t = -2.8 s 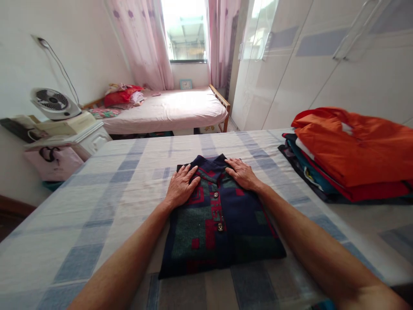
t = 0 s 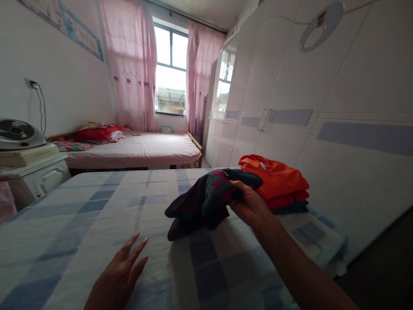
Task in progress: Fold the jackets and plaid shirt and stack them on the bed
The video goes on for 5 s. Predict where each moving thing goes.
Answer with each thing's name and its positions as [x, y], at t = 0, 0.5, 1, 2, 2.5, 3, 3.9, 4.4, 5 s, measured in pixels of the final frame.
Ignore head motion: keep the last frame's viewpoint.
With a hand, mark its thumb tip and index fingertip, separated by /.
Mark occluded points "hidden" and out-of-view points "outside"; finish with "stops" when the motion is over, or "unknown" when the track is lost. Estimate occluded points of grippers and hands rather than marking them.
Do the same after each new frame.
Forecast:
dark plaid shirt: hidden [260, 133] [265, 169] stops

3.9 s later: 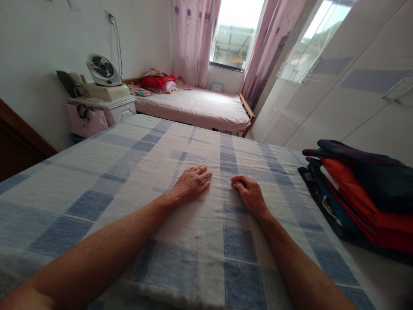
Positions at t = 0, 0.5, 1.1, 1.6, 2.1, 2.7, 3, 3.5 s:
dark plaid shirt: [376, 172] [376, 172] [376, 172] [376, 172] [376, 172] [401, 184] [379, 157] [252, 189]
right hand: [238, 184]/[231, 181] [238, 184]/[231, 181] [238, 184]/[231, 182] [238, 184]/[231, 182] [301, 165]/[295, 157] [405, 189]/outside [331, 157]/[337, 155] [280, 174]/[274, 173]

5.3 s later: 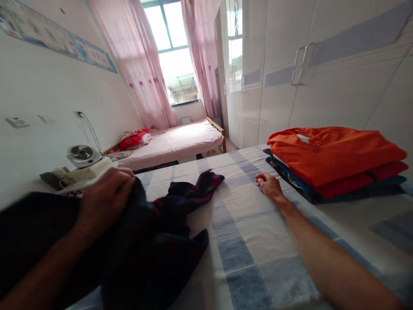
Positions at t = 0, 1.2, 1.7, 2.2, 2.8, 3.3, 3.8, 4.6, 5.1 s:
dark plaid shirt: hidden hidden hidden [126, 217] [109, 244] stops
orange jacket: [336, 155] [336, 155] [336, 155] [336, 155] [329, 151] [278, 155] [212, 206] [225, 206] hidden
right hand: [259, 180]/[255, 179] [257, 182]/[253, 182] [257, 182]/[253, 182] [257, 183]/[252, 182] [296, 151]/[299, 141] [256, 155]/[258, 153] [221, 179]/[219, 178] [262, 174]/[258, 173] [268, 177]/[264, 175]

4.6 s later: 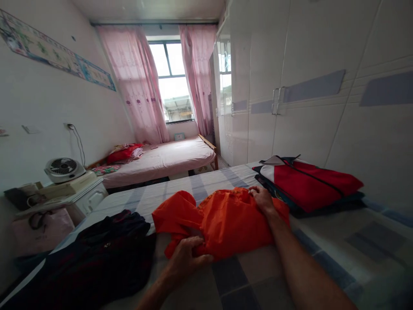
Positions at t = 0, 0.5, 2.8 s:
orange jacket: [219, 222] hidden [70, 262]

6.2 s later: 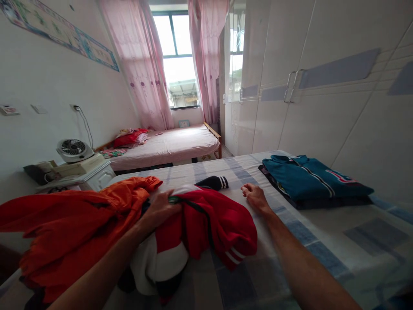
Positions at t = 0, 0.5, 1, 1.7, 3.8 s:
red, white and black jacket: [194, 228] [140, 223] [92, 219] [81, 218] [81, 218]
teal varsity jacket: [313, 178] [313, 178] [313, 178] [313, 178] [202, 216]
right hand: [242, 187]/[241, 190] [240, 189]/[239, 191] [241, 189]/[238, 192] [254, 179]/[251, 178] [240, 188]/[238, 188]

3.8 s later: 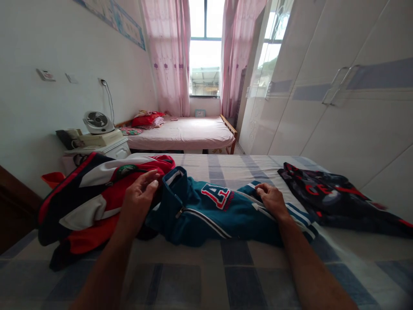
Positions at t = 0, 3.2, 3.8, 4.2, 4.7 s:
teal varsity jacket: [223, 211] [123, 165] stops
left hand: [161, 182]/[161, 174] [184, 194]/[185, 185] [197, 204]/[199, 202] [195, 204]/[199, 203] [191, 196]/[194, 187]
right hand: [258, 189]/[255, 189] [275, 187]/[271, 185] [347, 204]/[350, 203] unknown

